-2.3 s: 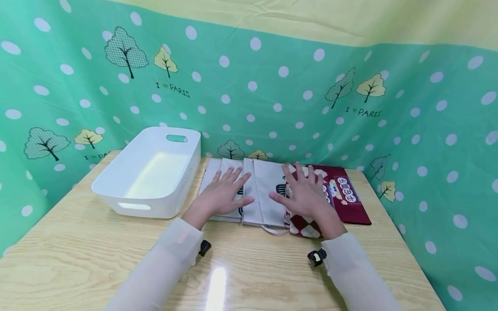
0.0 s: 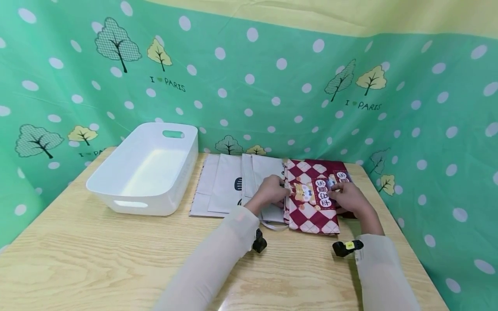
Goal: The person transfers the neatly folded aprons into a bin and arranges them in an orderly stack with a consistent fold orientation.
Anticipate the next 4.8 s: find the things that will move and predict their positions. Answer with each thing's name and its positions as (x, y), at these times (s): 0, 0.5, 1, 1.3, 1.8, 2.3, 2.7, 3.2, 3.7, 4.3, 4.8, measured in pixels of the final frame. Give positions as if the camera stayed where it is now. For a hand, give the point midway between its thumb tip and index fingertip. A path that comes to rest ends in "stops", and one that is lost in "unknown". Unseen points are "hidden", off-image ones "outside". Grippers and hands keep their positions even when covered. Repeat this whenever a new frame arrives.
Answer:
red and white checkered apron: (310, 194) (311, 194) (311, 194) (311, 192) (312, 188) (301, 185) (294, 184) (282, 186) (269, 186) (253, 187) (244, 179)
left hand: (286, 193) (287, 194) (288, 190) (287, 187) (286, 183) (277, 182) (270, 179) (258, 181) (244, 182) (227, 184) (218, 177)
right hand: (328, 192) (328, 191) (328, 190) (329, 188) (329, 182) (321, 180) (312, 178) (300, 180) (287, 180) (272, 180) (264, 169)

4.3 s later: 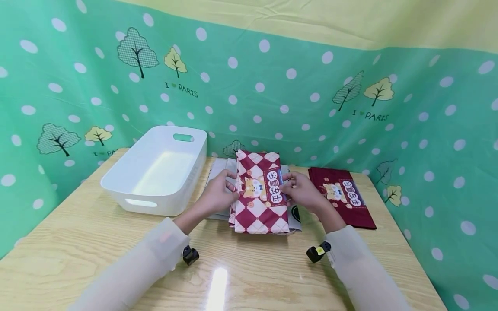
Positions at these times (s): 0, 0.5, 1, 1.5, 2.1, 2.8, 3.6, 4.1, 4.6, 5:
red and white checkered apron: (260, 190) (252, 182) (240, 164) (214, 145) (187, 139) (171, 143) (167, 176) stops
left hand: (235, 187) (226, 179) (213, 160) (186, 143) (160, 136) (143, 138) (131, 140) (152, 144) (190, 151) (221, 162)
right hand: (279, 184) (271, 174) (261, 156) (237, 138) (210, 133) (195, 142) (193, 147) (201, 143) (227, 138) (246, 148)

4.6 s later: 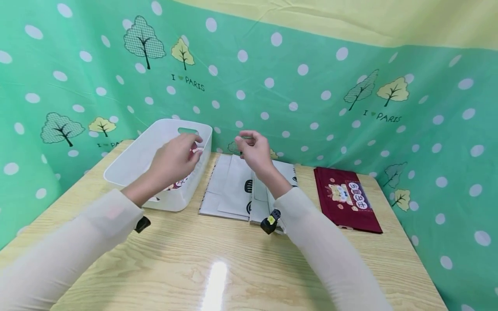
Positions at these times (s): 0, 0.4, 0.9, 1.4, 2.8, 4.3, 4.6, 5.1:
white apron with black utensil print: (272, 192) (272, 192) (272, 192) (272, 192) (284, 196) (293, 189) (295, 184) (299, 174)
left hand: (196, 147) (227, 159) (247, 177) (251, 181) (253, 187) (252, 178) (251, 174) (249, 166)
right hand: (234, 135) (254, 146) (287, 165) (300, 176) (294, 191) (297, 180) (297, 176) (297, 165)

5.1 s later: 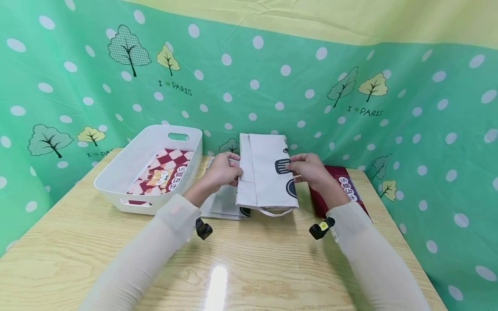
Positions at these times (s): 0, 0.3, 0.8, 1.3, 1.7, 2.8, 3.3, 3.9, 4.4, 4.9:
white apron with black utensil print: (265, 169) (264, 164) (252, 159) (237, 160) (224, 159) (197, 157) (184, 152) (171, 151) (164, 147) (158, 150)
left hand: (239, 166) (235, 159) (223, 152) (208, 153) (196, 152) (171, 151) (158, 148) (144, 145) (136, 142) (131, 145)
right hand: (286, 163) (284, 157) (274, 151) (260, 152) (249, 152) (224, 146) (210, 142) (197, 139) (187, 137) (181, 142)

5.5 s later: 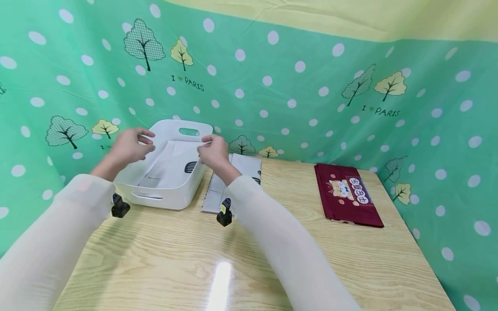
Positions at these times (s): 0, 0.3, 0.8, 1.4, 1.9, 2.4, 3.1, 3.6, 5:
white apron with black utensil print: (240, 171) (240, 171) (240, 171) (240, 171) (240, 171) (234, 181) (242, 183) (258, 184) (257, 186)
left hand: (149, 141) (155, 141) (171, 141) (203, 152) (224, 183) (225, 205) (237, 209) (250, 212) (242, 178)
right hand: (196, 144) (200, 141) (210, 144) (227, 153) (239, 171) (235, 194) (246, 198) (260, 200) (278, 171)

